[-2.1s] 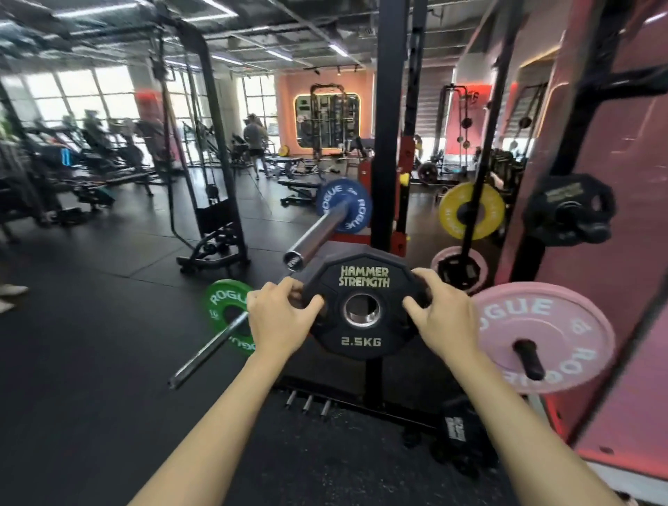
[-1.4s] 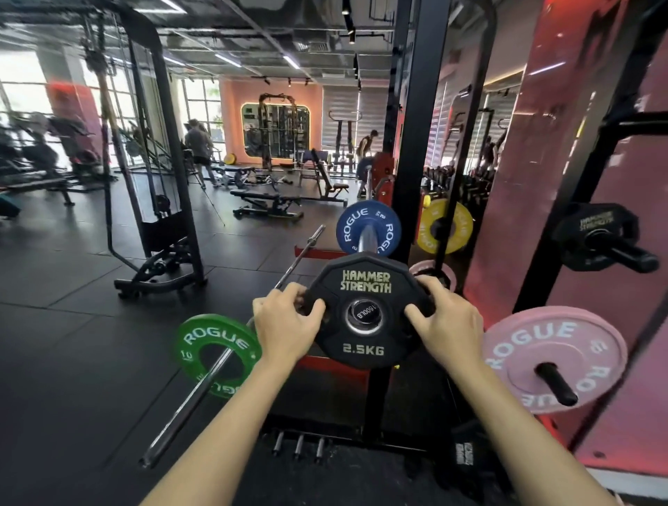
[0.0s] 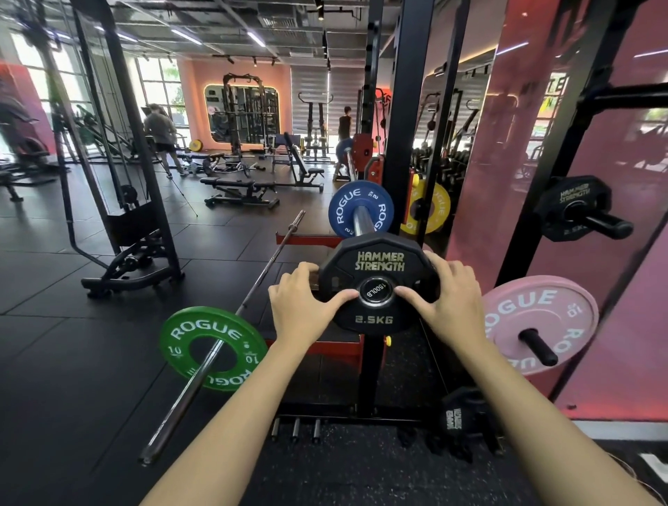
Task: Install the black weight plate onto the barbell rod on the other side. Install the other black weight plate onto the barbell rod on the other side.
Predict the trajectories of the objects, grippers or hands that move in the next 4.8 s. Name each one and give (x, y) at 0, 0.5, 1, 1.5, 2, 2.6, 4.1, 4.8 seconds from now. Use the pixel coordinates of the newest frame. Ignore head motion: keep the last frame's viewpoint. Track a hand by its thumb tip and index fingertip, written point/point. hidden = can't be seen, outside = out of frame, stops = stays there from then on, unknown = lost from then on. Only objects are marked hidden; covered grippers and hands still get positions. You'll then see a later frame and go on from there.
black 2.5 kg weight plate: (377, 286) (371, 252) (363, 221) (362, 217) stops
left hand: (358, 287)/(320, 274) (353, 249)/(326, 246) (351, 217)/(327, 206) (349, 211)/(327, 198) (339, 230)/(319, 218) (333, 272)/(311, 253) outside (580, 236)/(556, 218)
right hand: (400, 287)/(426, 252) (389, 251)/(410, 228) (382, 221)/(403, 198) (378, 212)/(400, 195) (388, 219)/(407, 204) (400, 271)/(415, 246) outside outside

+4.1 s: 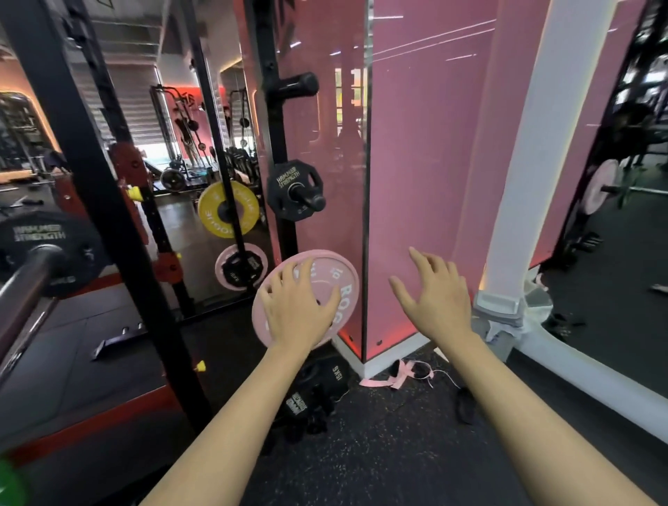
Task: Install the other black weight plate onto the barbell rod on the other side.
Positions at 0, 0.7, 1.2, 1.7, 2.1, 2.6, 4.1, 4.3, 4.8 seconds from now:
black 2.5 kg weight plate: (295, 190) (295, 190) (295, 190) (296, 194) (320, 206) (344, 222) outside outside outside
left hand: (331, 282)/(306, 257) (285, 216)/(266, 204) (278, 199)/(259, 189) (277, 201)/(264, 195) (293, 211)/(286, 204) (309, 226)/(300, 213) outside outside outside
right hand: (392, 273)/(410, 246) (341, 195)/(352, 181) (317, 180)/(320, 166) (316, 180)/(317, 171) (341, 192)/(344, 186) (376, 210)/(375, 195) (20, 342)/(24, 311) (29, 339)/(36, 312) (36, 319)/(48, 296)

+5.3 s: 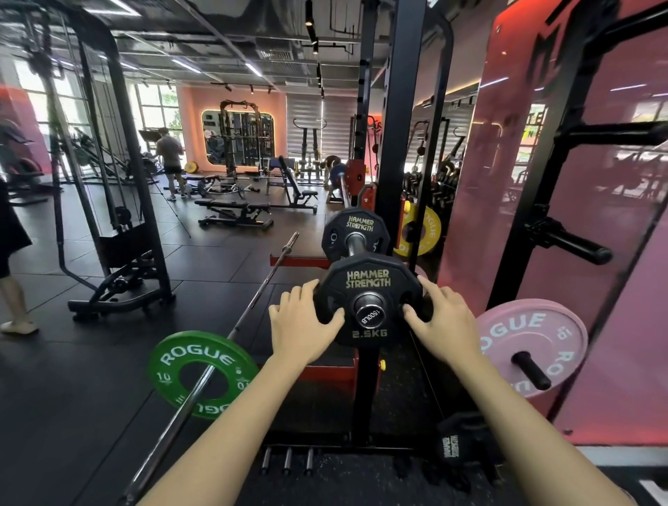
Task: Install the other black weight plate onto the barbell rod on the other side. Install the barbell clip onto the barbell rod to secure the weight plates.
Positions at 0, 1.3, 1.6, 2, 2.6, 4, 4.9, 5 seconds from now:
black 2.5 kg weight plate: (368, 303) (358, 263) (356, 250) (356, 248) (350, 242) stops
left hand: (338, 305)/(316, 279) (342, 246)/(325, 237) (339, 234)/(326, 223) (338, 234)/(324, 220) (331, 282)/(313, 262) outside (572, 260)/(552, 235) (561, 257)/(540, 233)
right hand: (406, 305)/(420, 275) (378, 248)/(394, 237) (375, 235)/(394, 222) (374, 238)/(395, 228) (389, 288)/(405, 270) outside (631, 269)/(646, 250) (615, 263)/(629, 244)

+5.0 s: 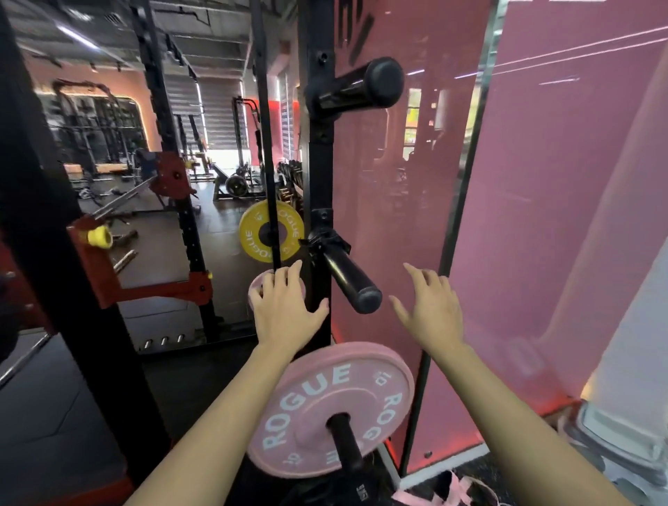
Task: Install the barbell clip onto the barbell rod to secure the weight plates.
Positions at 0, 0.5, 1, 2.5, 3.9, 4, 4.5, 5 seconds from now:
black barbell clip: (327, 248) (325, 251) (336, 266) outside hidden hidden hidden outside
left hand: (324, 298)/(296, 262) (325, 268)/(298, 251) (335, 288)/(312, 274) outside unknown
right hand: (393, 298)/(409, 266) (345, 263)/(344, 232) (363, 275)/(358, 246) outside unknown

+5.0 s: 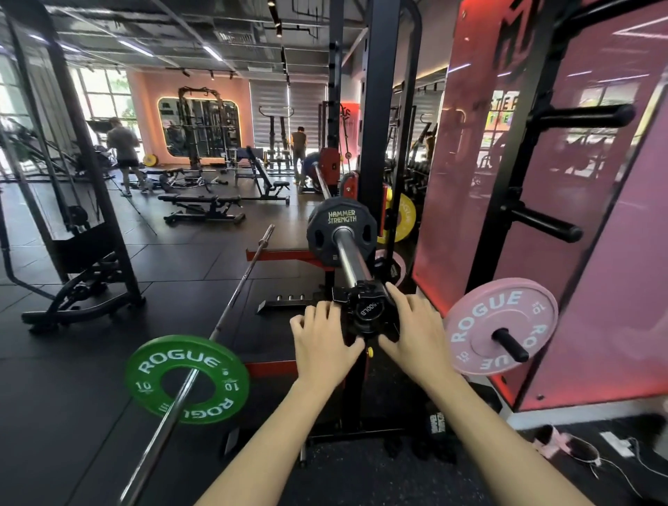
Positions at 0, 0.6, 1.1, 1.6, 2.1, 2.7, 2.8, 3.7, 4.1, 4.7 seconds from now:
black barbell clip: (366, 308) (363, 295) (349, 253) (345, 239) stops
left hand: (361, 335)/(340, 315) (354, 317)/(337, 300) (337, 272)/(329, 259) (328, 251)/(322, 237) (340, 248)/(328, 222) (335, 254)/(335, 216) (335, 254)/(336, 216) (334, 245)/(340, 219) (340, 249)/(335, 223) (339, 249)/(337, 222)
right hand: (381, 336)/(391, 283) (375, 315)/(381, 272) (359, 267)/(362, 237) (356, 256)/(359, 230) (357, 255)/(357, 227) (356, 251)/(357, 227) (355, 249)/(357, 227) (356, 241)/(358, 218) (358, 246)/(353, 218) (356, 244)/(356, 224)

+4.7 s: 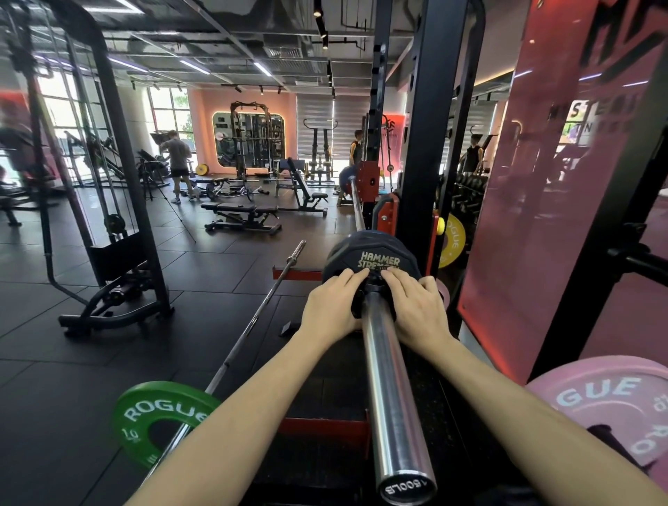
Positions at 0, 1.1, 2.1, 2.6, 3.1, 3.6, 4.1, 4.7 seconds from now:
left hand: (363, 310)/(363, 269) (363, 391)/(345, 305) outside unknown
right hand: (389, 305)/(390, 274) (412, 379)/(426, 311) outside outside unknown

